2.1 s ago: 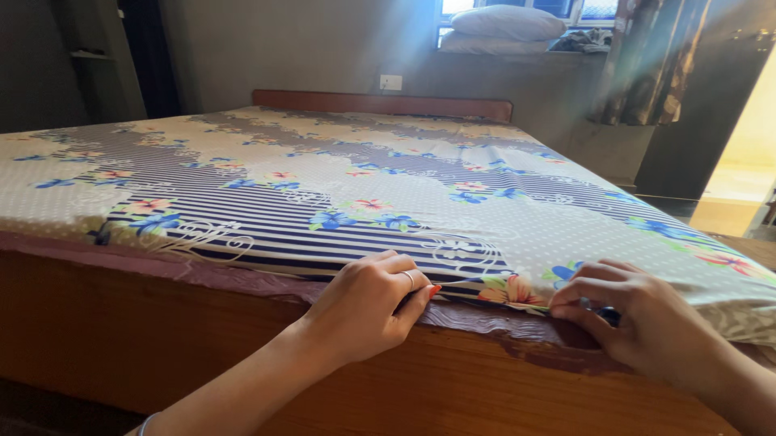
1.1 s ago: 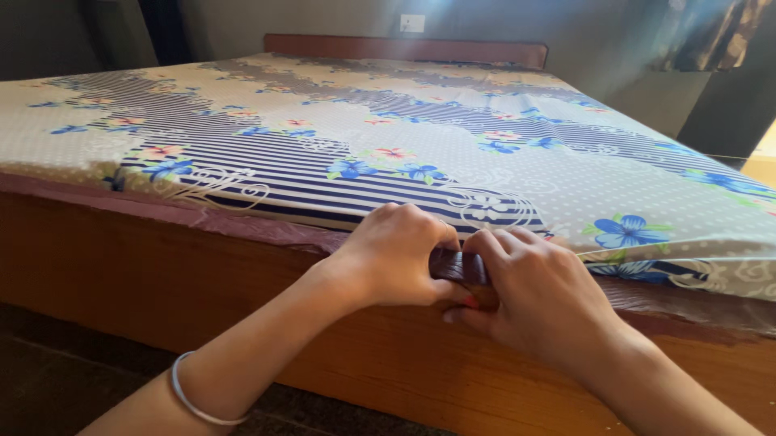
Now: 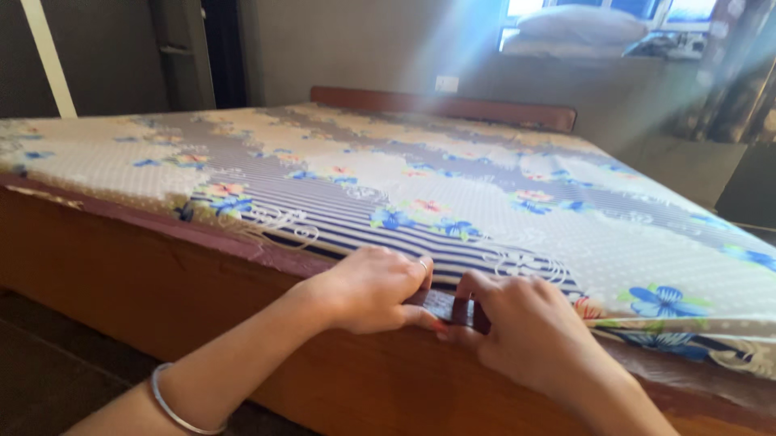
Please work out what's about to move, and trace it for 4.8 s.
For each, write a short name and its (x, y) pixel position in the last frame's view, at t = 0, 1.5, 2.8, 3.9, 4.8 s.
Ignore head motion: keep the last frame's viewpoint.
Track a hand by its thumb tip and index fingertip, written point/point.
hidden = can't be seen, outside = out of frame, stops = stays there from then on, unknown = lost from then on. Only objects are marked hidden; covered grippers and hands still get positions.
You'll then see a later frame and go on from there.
floral and striped bedsheet: (415, 179) (416, 180) (403, 181) (375, 179) (370, 177)
left hand: (440, 328)/(416, 285) (418, 304)/(390, 262) (314, 283)/(298, 235) (283, 273)/(264, 227) (275, 268)/(253, 229)
right hand: (439, 332)/(466, 299) (437, 317)/(454, 277) (374, 313)/(387, 252) (287, 283)/(338, 250) (256, 275)/(297, 245)

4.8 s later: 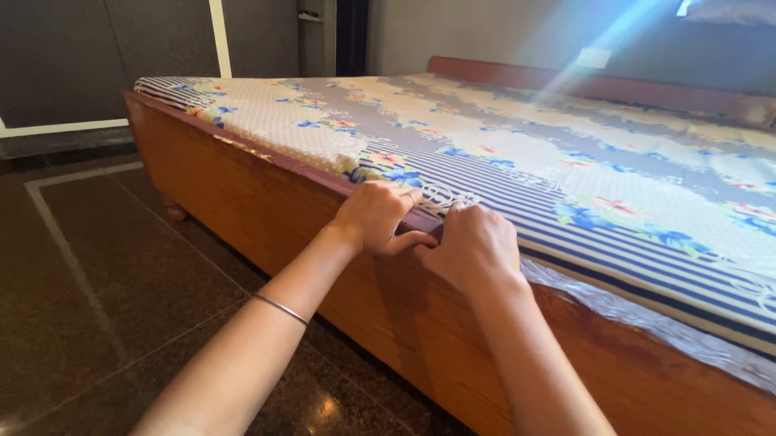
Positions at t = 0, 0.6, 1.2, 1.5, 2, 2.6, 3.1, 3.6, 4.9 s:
floral and striped bedsheet: (558, 165) (574, 168) (613, 169) (621, 167) (618, 160) (616, 170) (698, 172) (769, 197) (613, 148)
left hand: (436, 244)/(412, 203) (439, 254)/(414, 196) (502, 285)/(459, 238) (511, 284)/(470, 238) (631, 337)/(580, 282) (625, 337)/(573, 288) outside/(741, 320) (736, 365)/(726, 329) outside
right hand: (421, 249)/(460, 225) (465, 289)/(469, 228) (496, 300)/(522, 259) (545, 323)/(531, 256) (636, 354)/(659, 294) (638, 361)/(650, 317) (757, 389)/(775, 328) (732, 385)/(762, 340) outside

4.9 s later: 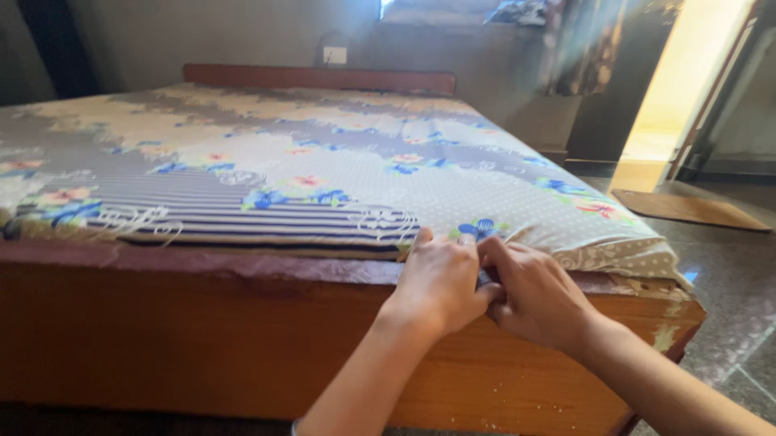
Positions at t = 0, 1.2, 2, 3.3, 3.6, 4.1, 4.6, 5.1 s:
floral and striped bedsheet: (303, 155) (376, 160) (372, 157) (365, 153) (359, 147) (350, 146) (358, 163) (374, 166)
left hand: (500, 293)/(470, 269) (565, 260)/(542, 264) (608, 263)/(614, 261) (621, 317)/(623, 228) (566, 290)/(543, 217) (552, 306)/(518, 227) (556, 311)/(526, 257) (553, 306)/(535, 267)
right hand: (493, 294)/(482, 258) (551, 295)/(555, 263) (656, 271)/(648, 256) (625, 306)/(611, 261) (581, 311)/(589, 260) (577, 306)/(589, 257) (608, 246)/(613, 228) (562, 300)/(563, 263)

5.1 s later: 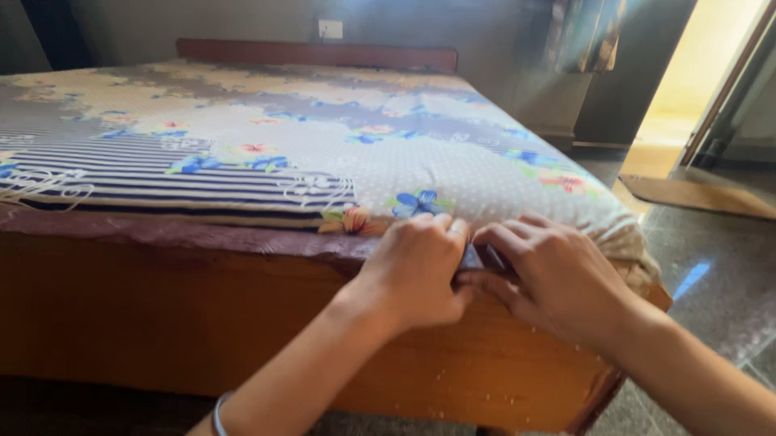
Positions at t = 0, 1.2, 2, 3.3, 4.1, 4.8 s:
floral and striped bedsheet: (267, 128) (263, 132) (281, 123) (312, 124) (297, 121) (279, 113)
left hand: (467, 287)/(453, 245) (404, 267)/(382, 249) (592, 283)/(570, 245) (666, 293)/(613, 249) (659, 302)/(646, 255) (639, 296)/(613, 242)
right hand: (473, 280)/(480, 240) (430, 270)/(445, 244) (649, 235)/(643, 220) (694, 268)/(675, 237) (686, 265)/(655, 258) (622, 274)/(614, 286)

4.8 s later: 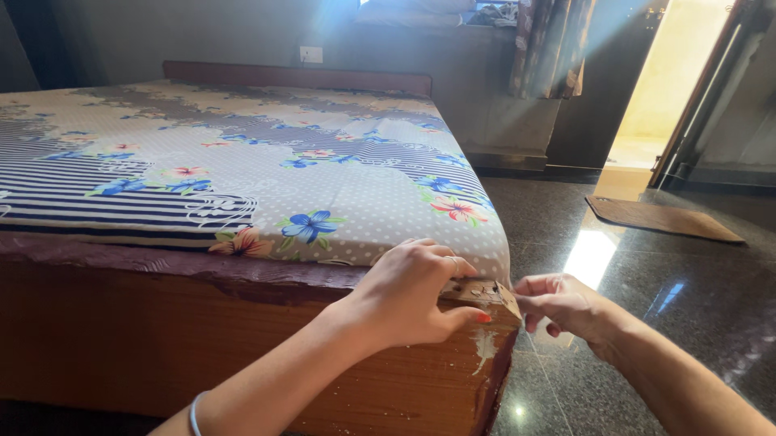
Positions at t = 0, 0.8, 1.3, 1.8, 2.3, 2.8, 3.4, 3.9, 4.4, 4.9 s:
floral and striped bedsheet: (226, 148) (231, 158) (231, 158) (231, 158) (231, 158) (231, 158) (231, 158) (231, 158) (231, 158) (243, 158)
left hand: (476, 322)/(466, 272) (260, 168)/(245, 188) (232, 194)/(207, 182) (237, 199)/(211, 184) (235, 197)/(224, 191) (287, 196)/(245, 195) (425, 189)/(385, 177) (444, 189)/(402, 176) (437, 183)/(404, 176) (458, 207)/(442, 198)
right hand: (510, 301)/(509, 312) (412, 208)/(409, 191) (390, 197)/(409, 204) (317, 166)/(340, 162) (402, 184)/(422, 175) (379, 200)/(387, 184) (462, 196)/(461, 184) (470, 193)/(465, 180) (491, 193)/(486, 184) (499, 228)/(482, 204)

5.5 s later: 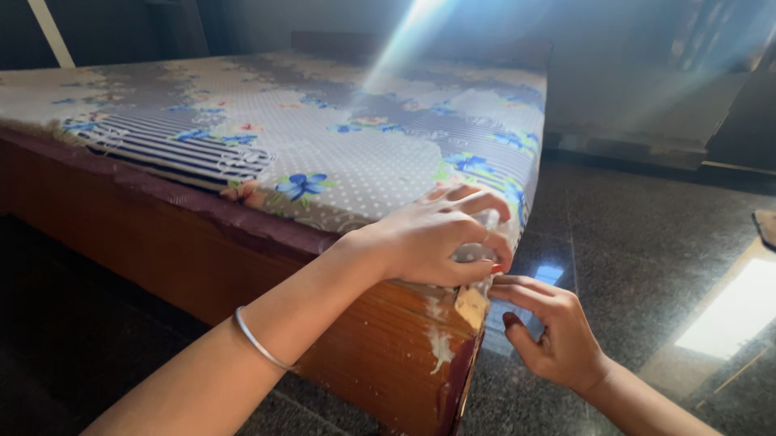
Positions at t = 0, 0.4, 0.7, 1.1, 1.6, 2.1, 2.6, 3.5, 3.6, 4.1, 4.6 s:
left hand: (491, 274)/(505, 267) (481, 286)/(501, 270) (474, 289)/(505, 263) (482, 298)/(522, 183) (492, 297)/(516, 181) (411, 274)/(441, 212) (412, 261)/(421, 252) (421, 267)/(431, 260) (436, 277)/(432, 271) (434, 255)/(430, 275) (399, 253)/(403, 245)
right hand: (518, 322)/(491, 290) (495, 333)/(473, 293) (483, 324)/(468, 301) (482, 299)/(514, 265) (465, 293)/(532, 224) (460, 280)/(536, 236) (530, 260)/(536, 212) (482, 273)/(471, 261) (494, 279)/(475, 260) (505, 278)/(482, 279) (450, 279)/(422, 222)

